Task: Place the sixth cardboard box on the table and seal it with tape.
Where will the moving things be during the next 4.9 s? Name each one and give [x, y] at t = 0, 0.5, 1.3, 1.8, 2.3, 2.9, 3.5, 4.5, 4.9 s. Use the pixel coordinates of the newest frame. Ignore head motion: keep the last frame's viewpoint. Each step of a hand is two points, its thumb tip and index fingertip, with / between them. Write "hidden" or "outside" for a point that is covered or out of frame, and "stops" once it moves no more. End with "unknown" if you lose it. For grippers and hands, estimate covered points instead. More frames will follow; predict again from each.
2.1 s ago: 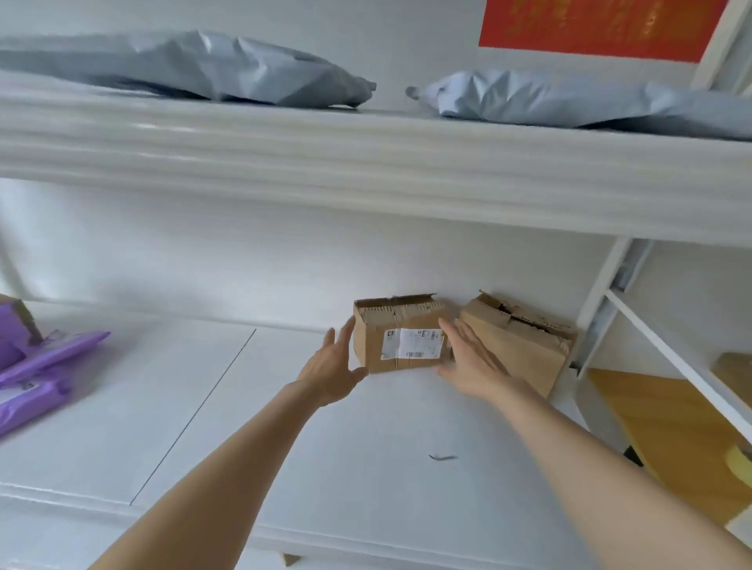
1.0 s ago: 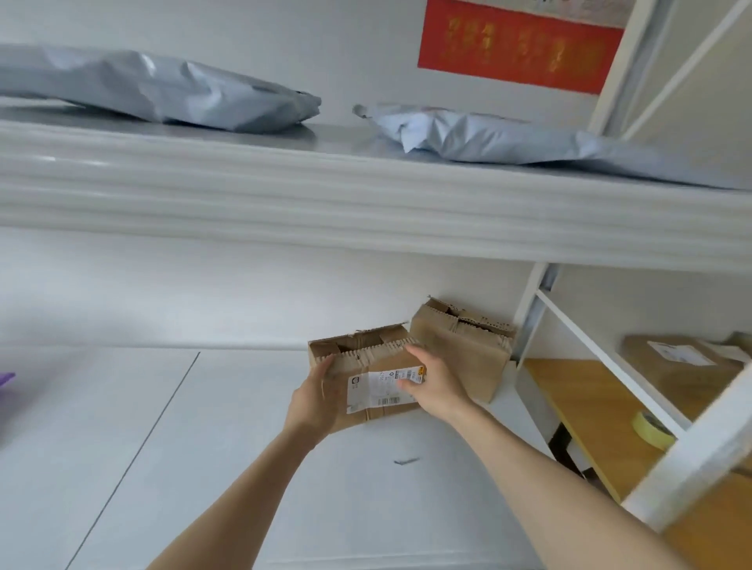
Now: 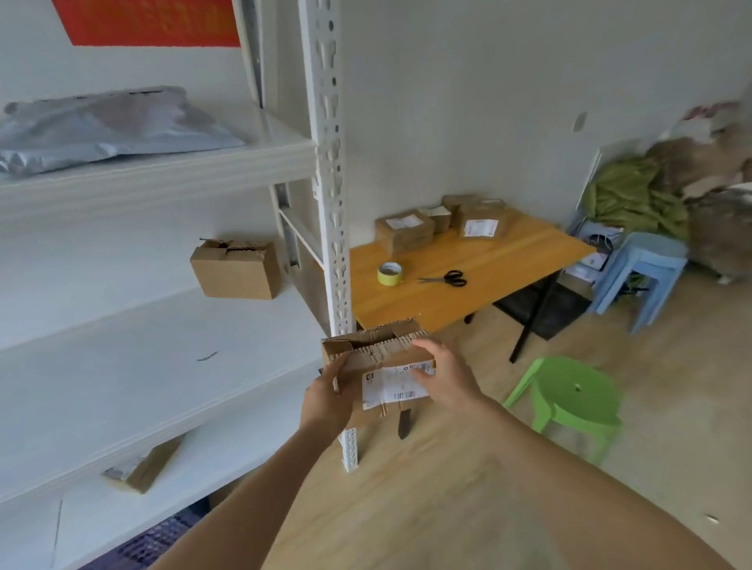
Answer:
worn cardboard box with white side label: [381, 370] [470, 309] [446, 243] [436, 233] stops
yellowish roll of packing tape: [389, 274] [389, 274] [389, 274] [389, 274] [389, 274] [389, 274] hidden [391, 245] [392, 244]
left hand: [349, 376]/[346, 349] [446, 296]/[444, 290] [428, 236]/[428, 233] [420, 235]/[413, 236] [418, 245]/[400, 232] [431, 236]/[419, 230] [406, 247]/[397, 241] [397, 235]/[394, 243] [397, 236]/[398, 240]
right hand: [411, 365]/[412, 336] [498, 306]/[495, 284] [465, 243]/[463, 230] [453, 239]/[448, 229] [451, 230]/[450, 220] [440, 233]/[433, 228] [437, 235]/[431, 227] [402, 234]/[397, 230] [402, 231]/[399, 228]

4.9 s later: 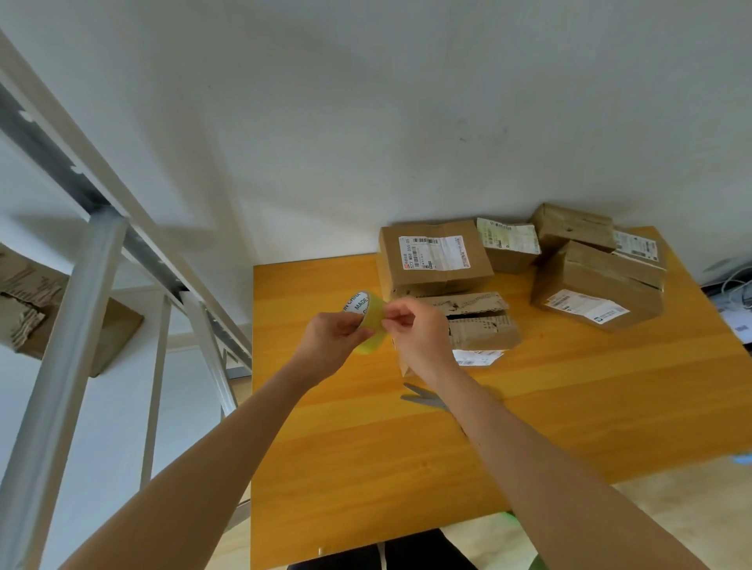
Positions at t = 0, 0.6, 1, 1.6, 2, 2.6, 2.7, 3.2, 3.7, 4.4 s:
yellowish roll of packing tape: [365, 321] [380, 317] [379, 311] [373, 294] [354, 305] [358, 312] [356, 312] [361, 322] [360, 330] [361, 341]
left hand: [370, 329]/[371, 332] [386, 317]/[387, 320] [383, 283]/[374, 303] [373, 305]/[368, 285] [336, 306]/[346, 287] [343, 318]/[348, 286] [338, 320]/[343, 285] [356, 325]/[405, 280] [354, 333]/[405, 293] [357, 342]/[405, 307]
right hand: [386, 319]/[383, 307] [398, 315]/[395, 319] [397, 285]/[400, 286] [425, 271]/[429, 270] [490, 278]/[492, 276] [513, 290]/[516, 290] [515, 291]/[518, 291] [516, 300]/[520, 300] [513, 312]/[515, 311] [510, 311]/[504, 318]

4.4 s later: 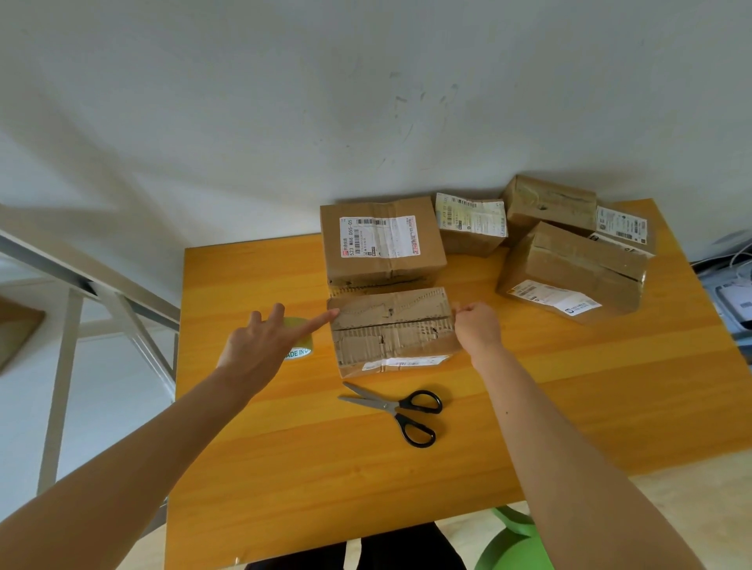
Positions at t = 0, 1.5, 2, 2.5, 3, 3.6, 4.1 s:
yellowish roll of packing tape: [294, 337] [300, 351] [294, 345] [281, 354] stops
black-handled scissors: [396, 408] [396, 408] [396, 408] [396, 408] [396, 408] [353, 409] [338, 380]
left hand: [285, 341]/[332, 305] [290, 350]/[329, 306] [315, 362]/[315, 319] [309, 341]/[308, 330] stops
right hand: [462, 306]/[458, 312] [320, 350]/[356, 297] [329, 353]/[334, 307] [379, 409]/[379, 386] [410, 419]/[412, 393] [330, 433]/[358, 429] [318, 390]/[338, 408]

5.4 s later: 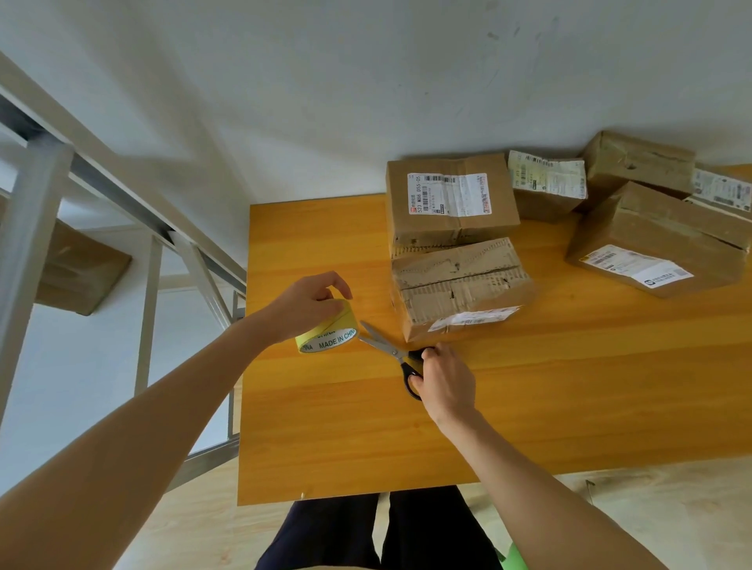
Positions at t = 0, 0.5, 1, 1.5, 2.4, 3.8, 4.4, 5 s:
yellowish roll of packing tape: [327, 328] [331, 332] [381, 313] [354, 327] [339, 325] [342, 330] [344, 329] [342, 319]
left hand: [339, 300]/[351, 299] [356, 308]/[361, 306] [383, 313]/[376, 320] [381, 312]/[340, 321] [368, 304]/[331, 320] [373, 312]/[331, 319] [374, 310]/[378, 309] [373, 302]/[374, 305]
right hand: [409, 364]/[423, 353] [370, 341]/[381, 328] [422, 284]/[418, 287] [505, 282]/[507, 287] [511, 275]/[510, 275] [489, 330]/[494, 277] [441, 386]/[431, 364] [413, 368]/[424, 352]

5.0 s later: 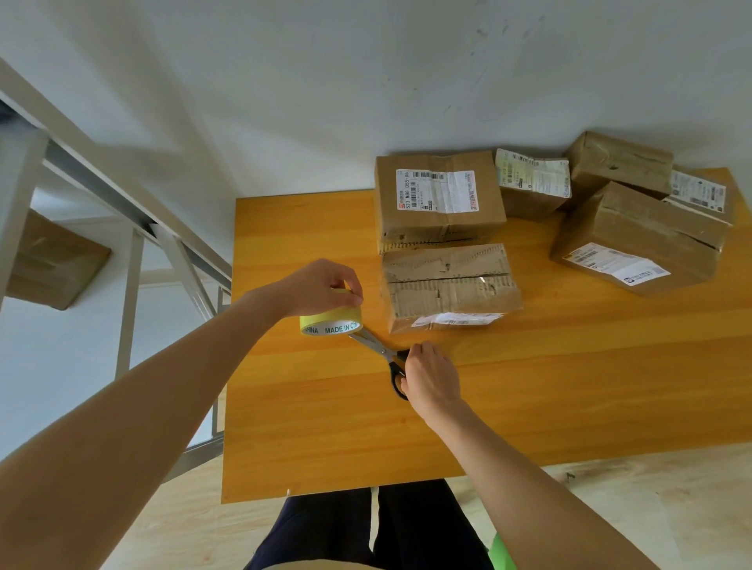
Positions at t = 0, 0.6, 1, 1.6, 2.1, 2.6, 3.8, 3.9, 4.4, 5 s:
yellowish roll of packing tape: [330, 314] [333, 309] [334, 310] [341, 310] [324, 309] [325, 313] [343, 328] [342, 328] [321, 335] [312, 325]
black-handled scissors: [391, 356] [405, 380] [394, 350] [395, 345] [401, 347] [406, 363] [412, 362] stops
left hand: [362, 297]/[362, 300] [363, 295]/[363, 299] [375, 307]/[362, 302] [371, 310]/[366, 302] [345, 316]/[336, 312] [336, 317]/[332, 315] [351, 331]/[352, 327] [351, 332]/[353, 326] [335, 320]/[331, 314] [325, 321]/[326, 275]
right hand: [401, 364]/[411, 347] [375, 403]/[408, 398] [369, 352]/[382, 373] [372, 355]/[397, 369] [376, 354]/[407, 374] [391, 378]/[429, 374] [367, 322]/[365, 325] [365, 326]/[361, 329] [357, 307]/[355, 313] [343, 308]/[352, 312]

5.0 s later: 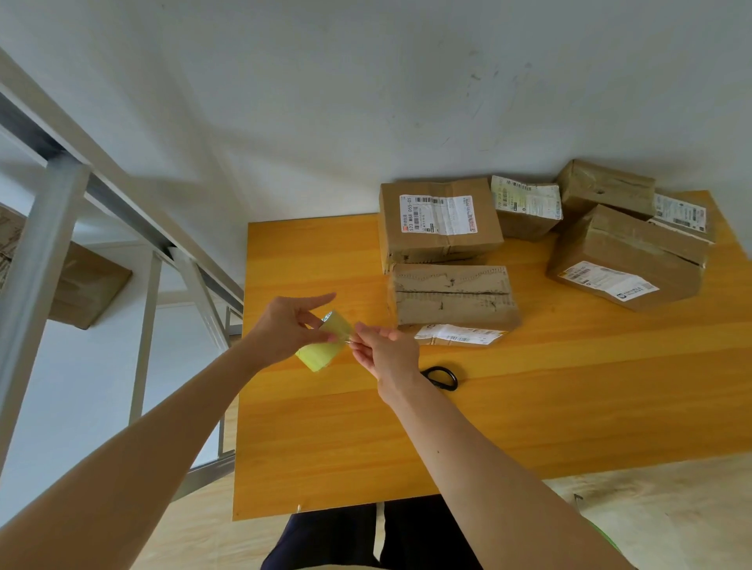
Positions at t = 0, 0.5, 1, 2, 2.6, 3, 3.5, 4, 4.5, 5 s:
yellowish roll of packing tape: [323, 341] [333, 337] [334, 319] [336, 326] stops
left hand: [336, 336]/[336, 293] [340, 347]/[342, 310] [341, 340]/[348, 330] [444, 311]/[442, 275] [440, 300]/[406, 263] [435, 286]/[388, 254] [406, 264]/[397, 264] [436, 256]/[415, 230] [442, 263]/[424, 231] [401, 248]/[380, 230]
right hand: [353, 324]/[361, 328] [350, 343]/[361, 347] [410, 319]/[413, 336] [453, 321]/[452, 285] [449, 318]/[477, 275] [472, 275]/[511, 259] [499, 256]/[489, 275] [446, 249]/[465, 220] [453, 256]/[466, 224] [481, 240]/[503, 221]

